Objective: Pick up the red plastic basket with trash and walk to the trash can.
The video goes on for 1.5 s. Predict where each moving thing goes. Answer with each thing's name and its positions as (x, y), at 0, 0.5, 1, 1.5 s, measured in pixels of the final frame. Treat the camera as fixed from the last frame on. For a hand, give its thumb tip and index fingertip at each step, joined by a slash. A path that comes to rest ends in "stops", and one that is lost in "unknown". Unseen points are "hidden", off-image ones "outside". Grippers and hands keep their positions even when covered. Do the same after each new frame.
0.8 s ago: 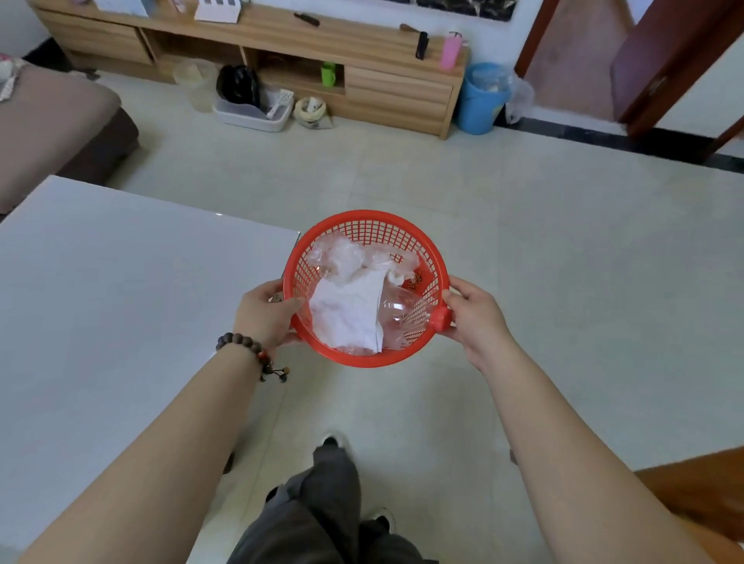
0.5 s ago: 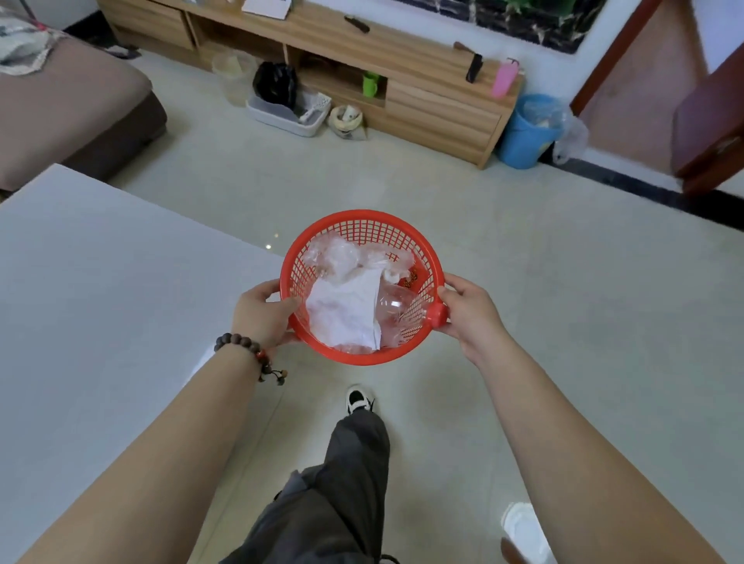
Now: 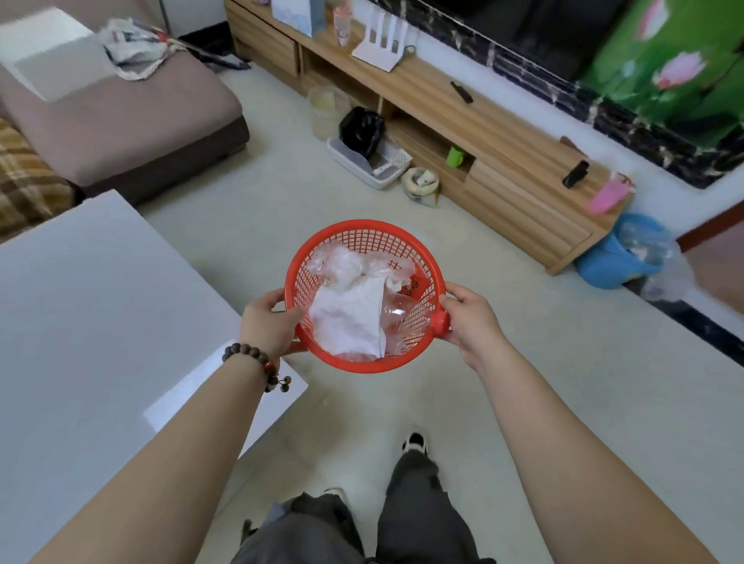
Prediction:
red plastic basket with trash: (365, 295) (361, 183) (269, 163) (211, 174)
left hand: (302, 310)/(298, 291) (316, 206)/(308, 198) (233, 191)/(223, 189) (184, 189)/(183, 187)
right hand: (441, 298)/(426, 282) (414, 168)/(401, 157) (310, 143)/(294, 135) (242, 158)/(236, 161)

